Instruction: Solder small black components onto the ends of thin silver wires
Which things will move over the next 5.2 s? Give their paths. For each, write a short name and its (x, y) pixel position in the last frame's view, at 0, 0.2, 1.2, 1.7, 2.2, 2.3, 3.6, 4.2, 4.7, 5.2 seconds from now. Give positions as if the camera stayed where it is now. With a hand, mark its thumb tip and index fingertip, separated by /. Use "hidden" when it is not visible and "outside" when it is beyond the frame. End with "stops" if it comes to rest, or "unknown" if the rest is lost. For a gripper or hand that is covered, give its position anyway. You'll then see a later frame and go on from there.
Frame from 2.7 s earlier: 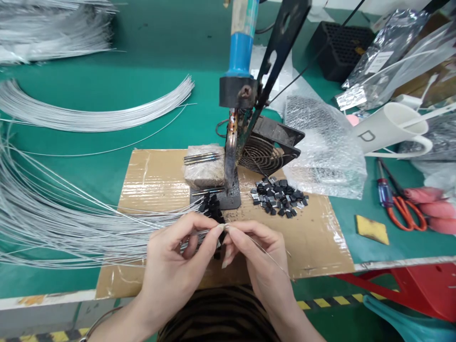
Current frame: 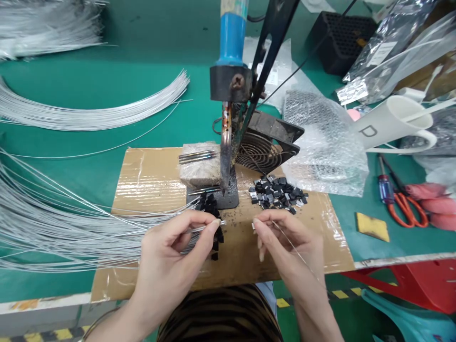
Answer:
thin solder wire: (294, 248) (278, 254) (260, 222) (264, 238) (266, 237) (266, 237) (270, 236) (270, 236) (269, 236) (264, 236)
pair of thin silver wires: (100, 209) (99, 209) (105, 201) (108, 196) (111, 189) stops
small black component: (254, 225) (237, 226) (229, 221) (228, 212) (227, 198) (227, 197) stops
left hand: (210, 225)/(211, 231) (212, 226)/(212, 231) (217, 224)/(219, 232) (218, 215)/(218, 221) (218, 202)/(219, 208) (217, 201)/(219, 206) stops
right hand: (255, 221)/(254, 220) (242, 222)/(237, 220) (260, 219)/(237, 204) (252, 221)/(254, 241) (242, 212)/(248, 226) (242, 211)/(248, 225) (239, 209)/(248, 221) stops

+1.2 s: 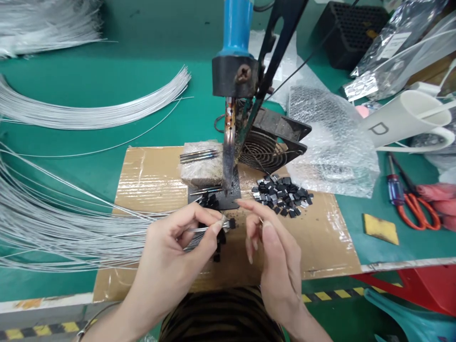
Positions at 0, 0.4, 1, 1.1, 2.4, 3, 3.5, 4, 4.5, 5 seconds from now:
thin solder wire: (264, 224) (268, 241) (270, 241) (271, 241) (275, 240) (275, 240) (274, 240) (269, 240) (268, 241) (265, 242)
pair of thin silver wires: (103, 202) (106, 198) (109, 190) stops
small black component: (232, 223) (230, 214) (229, 199) stops
left hand: (219, 226)/(221, 234) (220, 216)/(220, 222) (220, 203)/(221, 209) (219, 202)/(221, 207) stops
right hand: (264, 222)/(240, 206) (255, 223)/(257, 244) (245, 214)/(252, 229) (245, 213)/(251, 227) (242, 210)/(251, 224) (243, 208)/(251, 223) (242, 209)/(250, 224) (242, 209)/(248, 224) (241, 211)/(246, 226) (239, 212)/(245, 225)

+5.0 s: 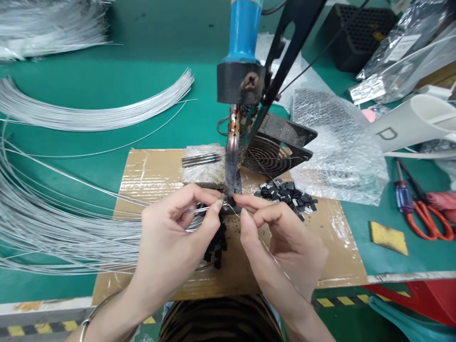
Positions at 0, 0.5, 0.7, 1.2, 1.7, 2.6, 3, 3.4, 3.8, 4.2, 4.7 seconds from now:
right hand: (242, 219)/(248, 234) (243, 217)/(247, 231) (242, 220)/(245, 232) (240, 221)/(243, 229) stops

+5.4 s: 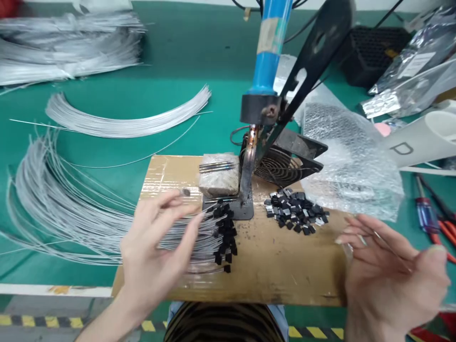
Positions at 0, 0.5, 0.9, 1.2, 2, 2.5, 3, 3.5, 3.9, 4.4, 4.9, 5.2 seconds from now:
thin solder wire: (385, 245) (372, 239) (369, 241) (367, 243) (274, 295) (277, 282) (287, 280) (289, 286) (286, 263) (279, 267) (281, 265) (286, 259)
pair of thin silver wires: hidden hidden hidden (122, 131) (127, 223) (125, 235) (118, 226) (130, 221) (131, 238) (132, 241) stops
left hand: (195, 213)/(198, 207) (184, 115)/(177, 109) (184, 109)/(177, 106) (171, 113)/(172, 118) (188, 256)/(180, 279) unknown
right hand: (447, 246)/(364, 222) (401, 229)/(353, 220) (376, 223)/(348, 225) (370, 222)/(346, 226) (232, 281)/(237, 284) (239, 266)/(245, 284) (243, 255)/(251, 273) (253, 242)/(243, 254) (266, 234)/(247, 240) (243, 242)/(235, 241) (244, 242)/(238, 246) (246, 241)/(238, 249)

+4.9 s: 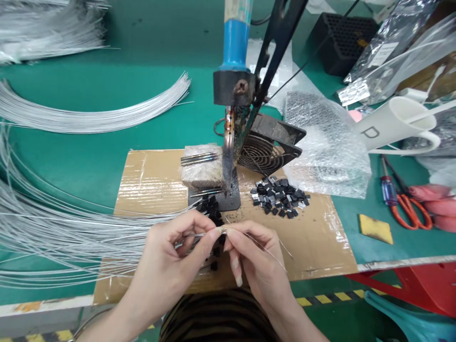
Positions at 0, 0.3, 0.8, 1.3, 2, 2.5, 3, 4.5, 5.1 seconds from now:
thin solder wire: (266, 250) (270, 243) (276, 238) (277, 239) (267, 249) (269, 243) (278, 241) (300, 241) (277, 243)
pair of thin silver wires: (103, 245) (103, 246) (103, 243) (102, 243) (105, 242) (105, 242) (107, 244) (110, 240) (113, 238)
small black component: hidden hidden hidden hidden hidden hidden hidden (264, 218) (235, 220)
left hand: (217, 230)/(215, 239) (218, 232)/(216, 243) (215, 229)/(216, 238) (214, 227)/(215, 234) (213, 229)/(215, 236) (213, 230)/(214, 236) (215, 229)/(215, 234) (210, 223)/(210, 228) (213, 224)/(213, 228)
right hand: (230, 232)/(224, 236) (231, 231)/(225, 239) (231, 228)/(224, 233) (234, 226)/(223, 227) (230, 227)/(225, 232) (231, 228)/(227, 234) (231, 228)/(225, 231) (269, 212)/(263, 211) (238, 214)/(233, 214)

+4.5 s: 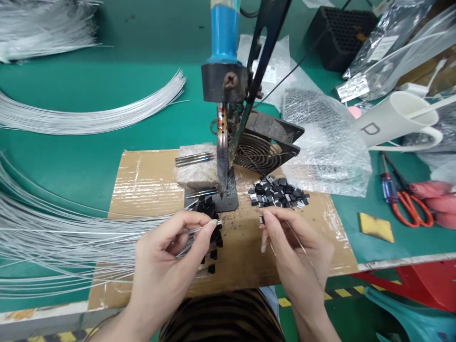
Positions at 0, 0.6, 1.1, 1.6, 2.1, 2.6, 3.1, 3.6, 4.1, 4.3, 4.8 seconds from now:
thin solder wire: (299, 243) (275, 247) (269, 250) (253, 221) (261, 240) (264, 247) (267, 241) stops
pair of thin silver wires: (100, 247) (103, 245) (104, 243) (107, 239) (106, 229) (105, 212) (105, 209) (105, 208) (103, 207) (102, 207) (99, 207)
small black component: (262, 219) (232, 222) (225, 225) (227, 220) (225, 212) (223, 202) (225, 199) stops
left hand: (206, 226)/(207, 230) (209, 227)/(209, 230) (216, 228)/(220, 234) (216, 221)/(216, 229) (213, 213)/(213, 220) (212, 206)/(214, 211) (214, 200)/(214, 206) stops
right hand: (267, 213)/(261, 213) (235, 216)/(229, 216) (227, 219)/(223, 216) (256, 219)/(232, 200) (258, 222)/(255, 239) (237, 217)/(243, 231) (238, 212)/(246, 227) stops

